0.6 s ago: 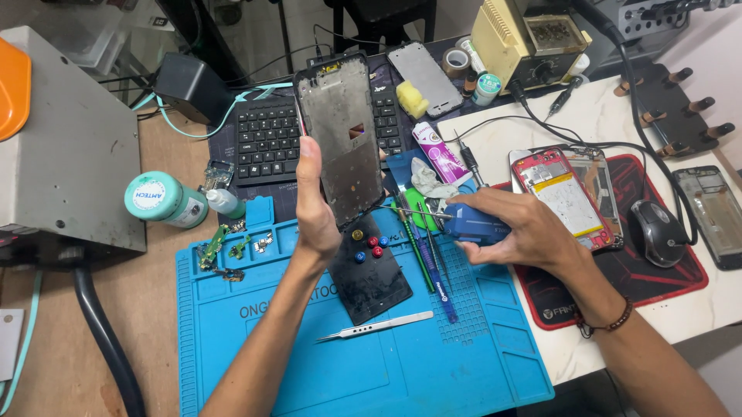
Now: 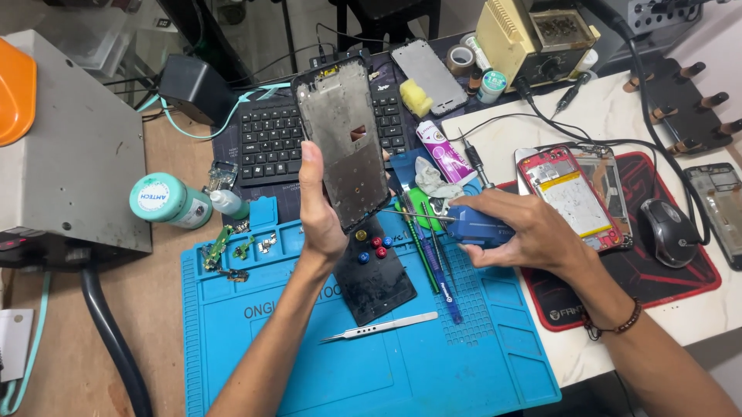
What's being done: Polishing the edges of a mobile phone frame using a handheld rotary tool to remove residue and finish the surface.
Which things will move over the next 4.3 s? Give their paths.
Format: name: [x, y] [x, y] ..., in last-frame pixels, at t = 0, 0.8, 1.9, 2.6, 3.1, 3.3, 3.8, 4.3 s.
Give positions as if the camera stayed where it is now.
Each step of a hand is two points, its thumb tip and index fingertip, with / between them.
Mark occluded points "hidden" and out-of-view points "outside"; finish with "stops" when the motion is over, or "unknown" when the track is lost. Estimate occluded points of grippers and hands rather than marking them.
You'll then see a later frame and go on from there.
bare grey metal phone frame with black rim: [343, 140] [341, 141] [329, 140] [317, 128] [333, 133] [340, 136] [321, 133] [325, 132]
blue handheld rotary tool: [477, 226] [473, 227] [467, 235] [456, 206] [462, 215] [456, 222] [461, 215] [462, 216]
left hand: [302, 148]/[373, 131] [305, 153]/[371, 131] [297, 173]/[341, 125] [272, 116]/[354, 119] [288, 114]/[359, 126] [298, 120]/[367, 131] [281, 123]/[352, 123] [287, 135]/[356, 128]
right hand: [460, 250]/[454, 205] [457, 253]/[451, 207] [452, 256]/[447, 213] [444, 228]/[432, 179] [447, 239]/[439, 192] [440, 243]/[431, 198] [447, 239]/[440, 192] [447, 238]/[439, 194]

